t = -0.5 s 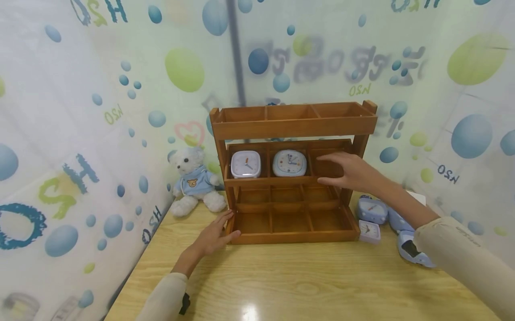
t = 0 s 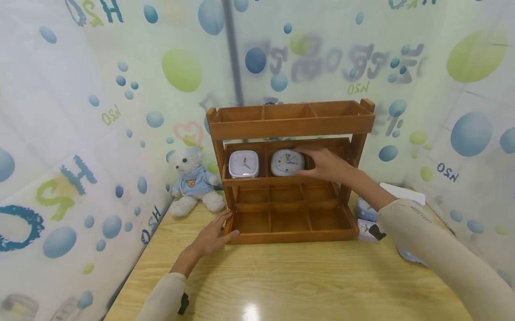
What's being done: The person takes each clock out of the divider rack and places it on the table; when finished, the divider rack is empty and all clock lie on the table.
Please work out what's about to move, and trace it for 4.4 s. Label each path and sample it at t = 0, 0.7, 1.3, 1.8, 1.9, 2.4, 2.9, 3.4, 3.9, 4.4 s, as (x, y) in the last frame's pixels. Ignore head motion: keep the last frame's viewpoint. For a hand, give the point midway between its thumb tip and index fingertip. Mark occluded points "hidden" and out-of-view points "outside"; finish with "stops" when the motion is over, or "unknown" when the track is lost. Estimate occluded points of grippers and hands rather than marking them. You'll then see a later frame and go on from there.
pale blue oval alarm clock: (287, 163) (287, 162) (285, 162) (285, 162) (286, 162) (291, 160) (311, 169) (349, 190) (372, 224) (376, 248)
right hand: (290, 163) (281, 163) (280, 159) (282, 157) (282, 157) (288, 155) (311, 163) (348, 182) (368, 217) (372, 239)

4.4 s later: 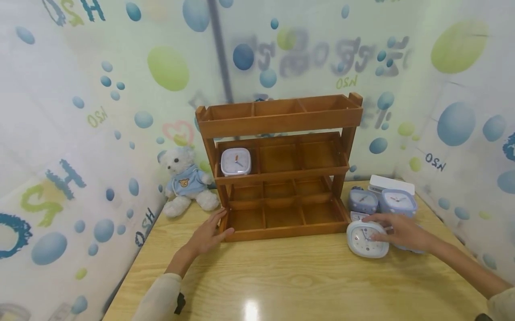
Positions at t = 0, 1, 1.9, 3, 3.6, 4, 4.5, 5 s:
right hand: (363, 231) (373, 234) (365, 224) (308, 181) (264, 162) (241, 156) (232, 159) (232, 157)

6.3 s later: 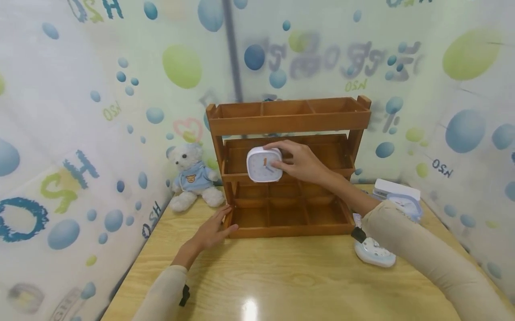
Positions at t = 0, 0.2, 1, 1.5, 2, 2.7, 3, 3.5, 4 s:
white square alarm clock: (265, 164) (276, 167) (328, 194) (339, 220) (339, 244) stops
right hand: (264, 157) (277, 161) (329, 186) (338, 212) (337, 234) stops

